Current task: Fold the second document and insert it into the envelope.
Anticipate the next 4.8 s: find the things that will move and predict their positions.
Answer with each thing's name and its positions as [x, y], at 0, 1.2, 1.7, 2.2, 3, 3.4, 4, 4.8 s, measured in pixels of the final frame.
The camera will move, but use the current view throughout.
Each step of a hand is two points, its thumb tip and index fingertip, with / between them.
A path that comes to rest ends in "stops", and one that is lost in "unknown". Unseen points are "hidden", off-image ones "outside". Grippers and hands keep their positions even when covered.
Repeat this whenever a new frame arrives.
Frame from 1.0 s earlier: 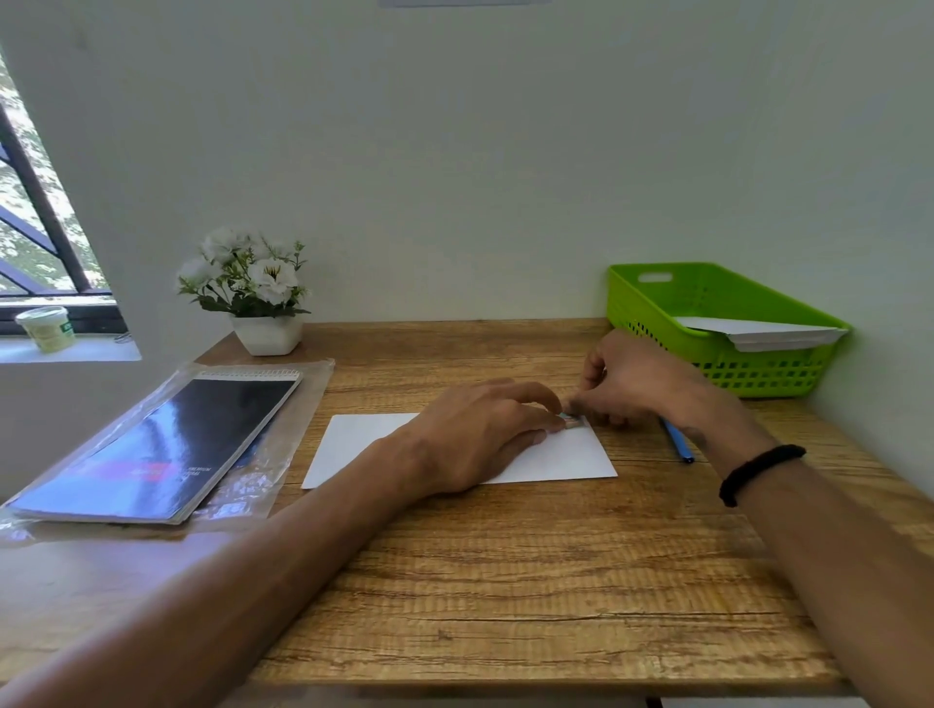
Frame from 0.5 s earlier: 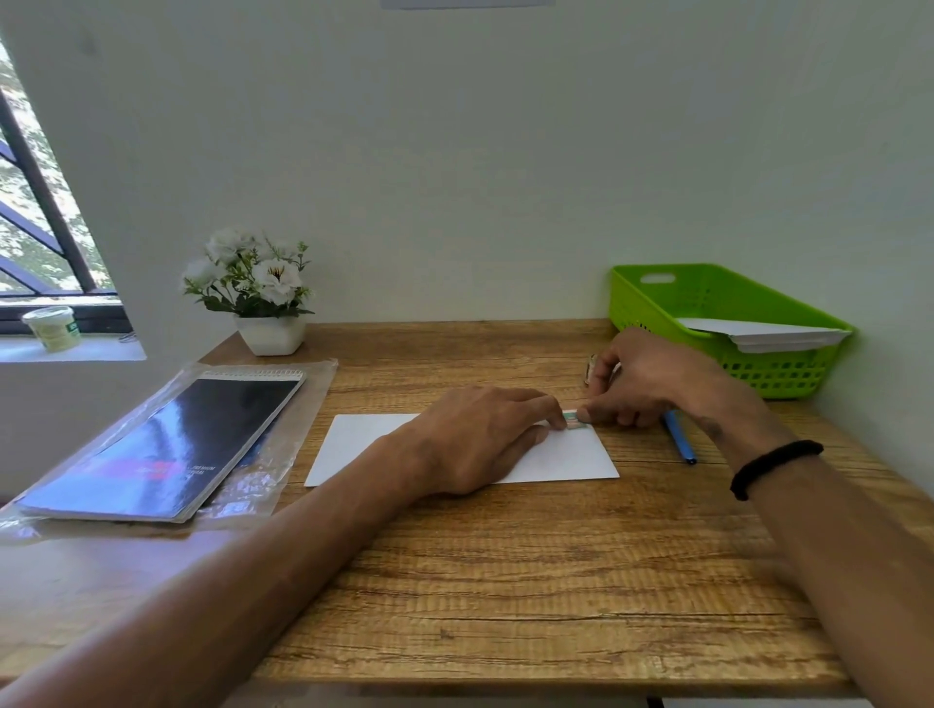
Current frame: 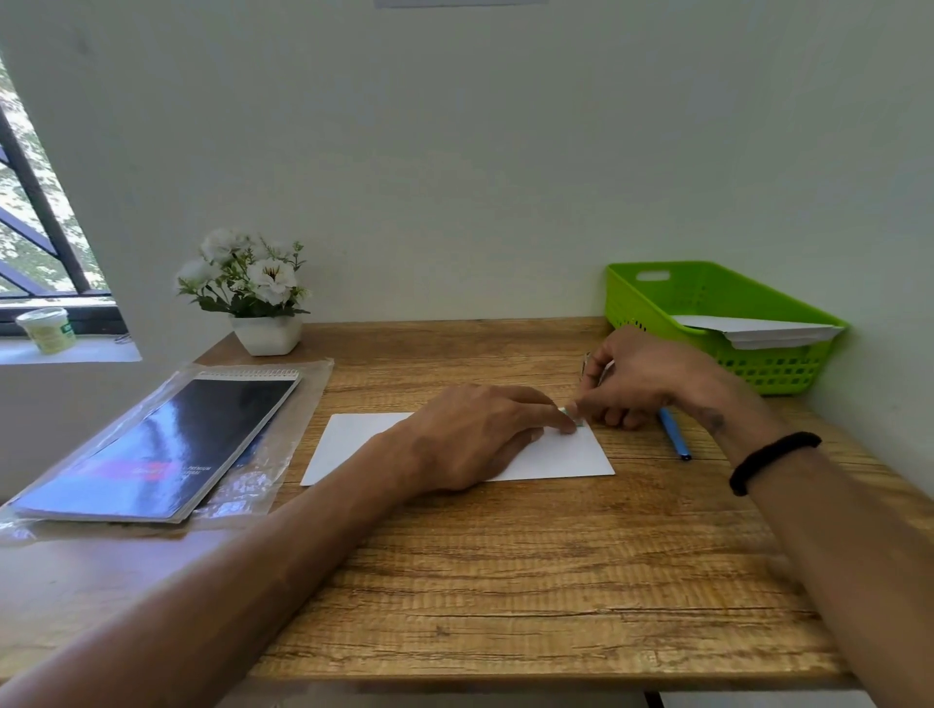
white stamped envelope: [457, 448] [448, 454] [431, 423] [465, 350] [659, 275] [780, 312] [724, 320] [743, 319]
blue pen: [673, 431] [673, 431] [673, 431] [673, 431] [673, 431] [673, 431] [673, 431] [605, 341]
small roll of stamps: [588, 366] [588, 366] [588, 366] [588, 366] [588, 366] hidden hidden [565, 332]
left hand: [538, 423]/[577, 418] [487, 457]/[474, 400] [450, 350]/[446, 370] [405, 301]/[410, 310] [680, 400]/[690, 326] [791, 303]/[779, 299] [648, 320]/[640, 290] [561, 330]/[555, 327]
right hand: [574, 414]/[585, 405] [562, 334]/[580, 338] [556, 311]/[574, 325] [494, 397]/[486, 388] [721, 336]/[733, 306] [842, 299]/[848, 299] [799, 326]/[794, 326] [619, 362]/[608, 351]

